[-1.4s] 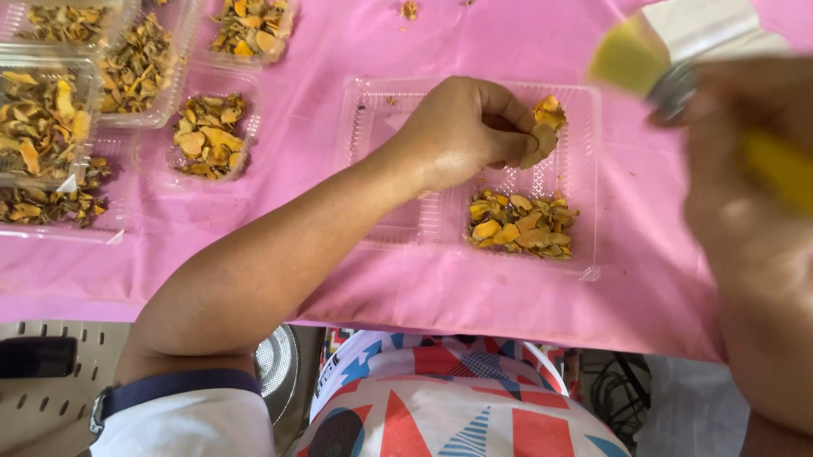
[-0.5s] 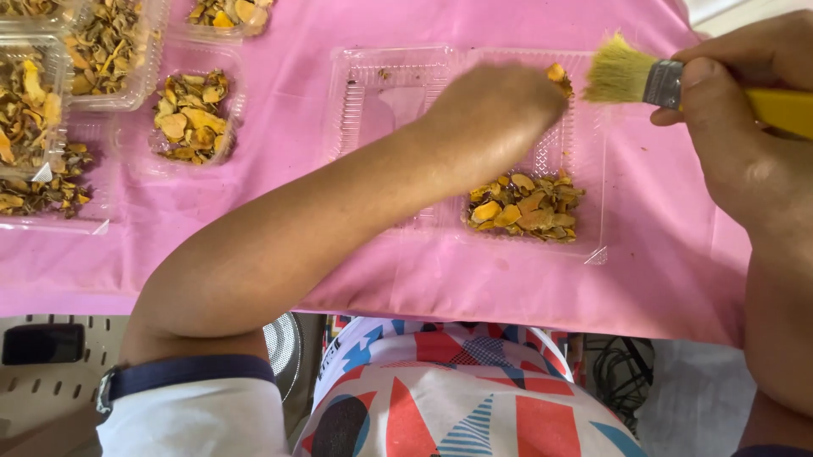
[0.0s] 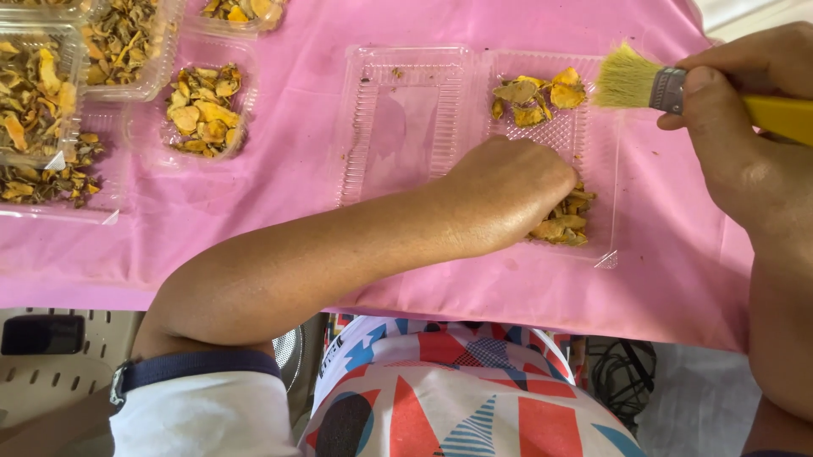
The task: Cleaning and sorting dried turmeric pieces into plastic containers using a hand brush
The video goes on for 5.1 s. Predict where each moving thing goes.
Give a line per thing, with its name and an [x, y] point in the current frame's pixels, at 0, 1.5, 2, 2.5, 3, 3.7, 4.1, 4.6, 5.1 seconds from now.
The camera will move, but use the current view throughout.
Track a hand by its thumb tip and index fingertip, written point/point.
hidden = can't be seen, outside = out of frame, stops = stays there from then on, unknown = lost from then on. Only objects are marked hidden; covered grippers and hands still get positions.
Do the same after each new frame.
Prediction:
yellow-handled paintbrush: [718, 100] [717, 130] [739, 87] [727, 86] [714, 93] [711, 95] [729, 117] [705, 157] [725, 104]
dried turmeric slice: hidden [547, 183] [540, 128] [533, 83] [533, 83] [533, 83] [533, 83] [533, 83] hidden
orange dried turmeric slice: hidden hidden hidden hidden hidden [535, 181] [546, 142] [540, 139] [547, 131]
left hand: [515, 198]/[523, 208] [522, 179]/[528, 180] [509, 81]/[516, 90] [492, 152]/[491, 173] [486, 203]/[501, 228] [527, 190]/[526, 184] [547, 157]/[540, 149] [540, 154]/[541, 145] [541, 142]/[546, 120]
right hand: [703, 76]/[689, 66] [699, 102]/[672, 104] [716, 55]/[705, 61] [716, 59]/[699, 60] [700, 71]/[684, 70] [698, 72]/[680, 71] [732, 93]/[705, 74] [689, 146]/[669, 123] [715, 85]/[685, 64]

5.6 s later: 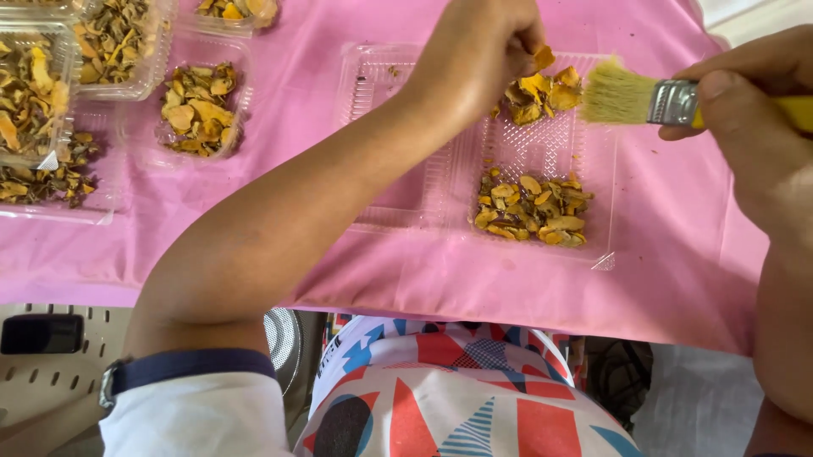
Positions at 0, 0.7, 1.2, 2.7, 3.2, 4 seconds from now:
yellow-handled paintbrush: [722, 108] [710, 107] [709, 105] [663, 177] [683, 146] [750, 76]
orange dried turmeric slice: [542, 58] [527, 75] [527, 75] hidden hidden hidden
small dried turmeric slice: hidden hidden hidden [530, 108] [534, 87] hidden
left hand: [526, 69]/[534, 66] [507, 194]/[516, 209] [509, 200]/[511, 209] [531, 108]/[529, 96] [530, 89]/[527, 75] [545, 84]/[544, 99]
right hand: [711, 73]/[687, 70] [698, 79]/[681, 70] [697, 77]/[682, 66] [619, 145]/[595, 145] [648, 109]/[627, 116] [760, 38]/[724, 35]

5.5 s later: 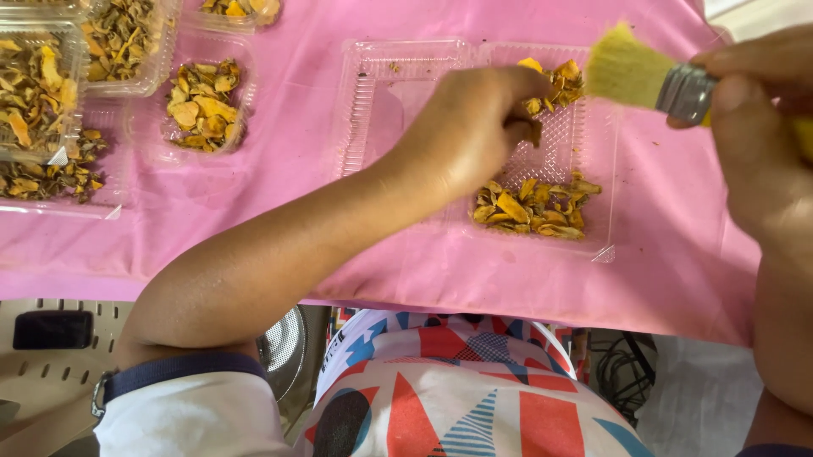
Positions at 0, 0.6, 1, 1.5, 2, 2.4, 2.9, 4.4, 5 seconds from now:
yellow-handled paintbrush: [734, 109] [630, 198] [635, 209] [768, 88] [721, 95] [745, 82] [741, 82] [663, 95] [677, 84]
dark dried turmeric piece: [535, 131] [531, 114] [536, 112] [559, 124] [558, 112] hidden hidden hidden hidden
left hand: [526, 134]/[552, 103] [542, 126]/[543, 75] [547, 117]/[548, 62] [545, 111]/[563, 99] [548, 100]/[566, 90] [561, 65]/[561, 74] [525, 162]/[536, 179] [499, 223]/[492, 229] [503, 201]/[507, 217]
right hand: [726, 89]/[707, 65] [599, 161]/[593, 157] [592, 181]/[593, 182] [779, 97]/[734, 70] [721, 63]/[699, 62] [738, 50]/[723, 42] [738, 53]/[720, 41] [593, 89]/[595, 75] [641, 68]/[626, 58]

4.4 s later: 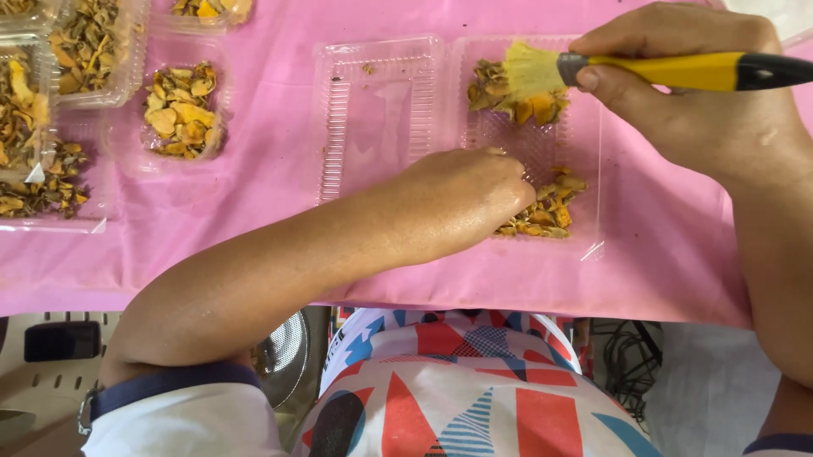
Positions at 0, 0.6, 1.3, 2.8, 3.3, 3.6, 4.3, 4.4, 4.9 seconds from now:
yellow-handled paintbrush: [648, 71] [662, 59] [658, 70] [697, 90] [648, 143] [692, 97] [714, 64] [715, 62] [707, 57]
pinch of dried turmeric slices: hidden hidden hidden [494, 137] [495, 133] [497, 134] [535, 28] [525, 53] [492, 66]
left hand: [487, 215]/[480, 221] [490, 191]/[495, 207] [485, 205]/[489, 213] [518, 129]/[510, 120] [512, 114]/[507, 107] [513, 122]/[506, 111] [504, 57]/[500, 47] [501, 49]/[498, 58] [514, 187]/[519, 200]
right hand: [574, 69]/[576, 54] [623, 44]/[608, 34] [616, 50]/[600, 44] [691, 70]/[670, 46] [616, 120]/[603, 114] [692, 71]/[666, 58] [722, 28]/[687, 30] [726, 25]/[689, 26] [707, 21]/[682, 24]

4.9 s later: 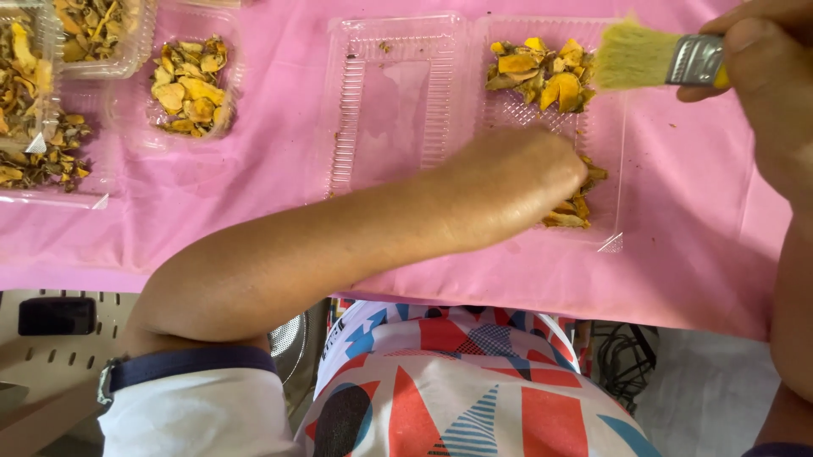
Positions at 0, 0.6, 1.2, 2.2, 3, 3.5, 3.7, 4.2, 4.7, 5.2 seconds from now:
yellow-handled paintbrush: [737, 63] [724, 71] [721, 71] [679, 194] [706, 156] [727, 141] [695, 163] [698, 202] [781, 72] [729, 87]
bunch of pale dried turmeric slices: hidden hidden hidden [534, 134] [545, 115] [553, 94] [550, 107] [552, 114] [567, 145] [568, 158]
left hand: [527, 187]/[532, 201] [531, 197]/[544, 220] [547, 217]/[545, 226] [541, 137]/[537, 124] [533, 114]/[539, 96] [538, 99]/[541, 85] [540, 105]/[537, 91] [547, 117]/[543, 102] [541, 131]/[556, 135] [541, 144]/[564, 146]
right hand: [741, 26]/[713, 28] [720, 37]/[693, 41] [719, 40]/[688, 41] [637, 162]/[621, 162] [678, 124]/[657, 118] [711, 112]/[686, 109] [678, 123]/[676, 116] [673, 170]/[653, 162] [755, 122]/[740, 55] [704, 50]/[682, 59]

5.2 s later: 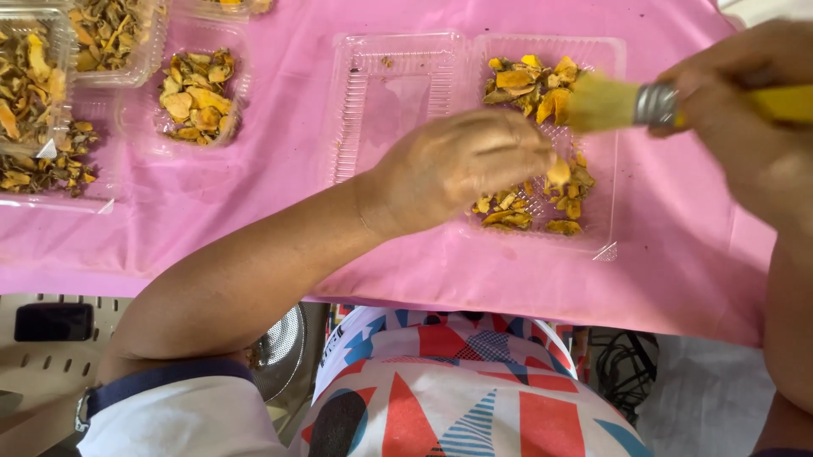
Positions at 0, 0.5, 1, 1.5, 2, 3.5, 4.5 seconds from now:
yellow-handled paintbrush: [709, 105] [728, 80] [706, 85] [697, 82] [696, 71] [688, 77] [705, 70]
bunch of pale dried turmeric slices: [556, 170] [556, 137] [556, 105] [556, 74] stops
left hand: [532, 157]/[553, 159] [523, 71]/[521, 71] [534, 69]/[529, 75] [550, 171]/[549, 179] [542, 202]/[540, 219] [563, 227]/[559, 223] [564, 198]/[545, 197]
right hand: [685, 71]/[664, 79] [716, 52]/[697, 54] [671, 54]/[656, 69] [662, 58]/[644, 79] [658, 47]/[650, 79] [651, 56]/[637, 69] [674, 47]/[658, 58]

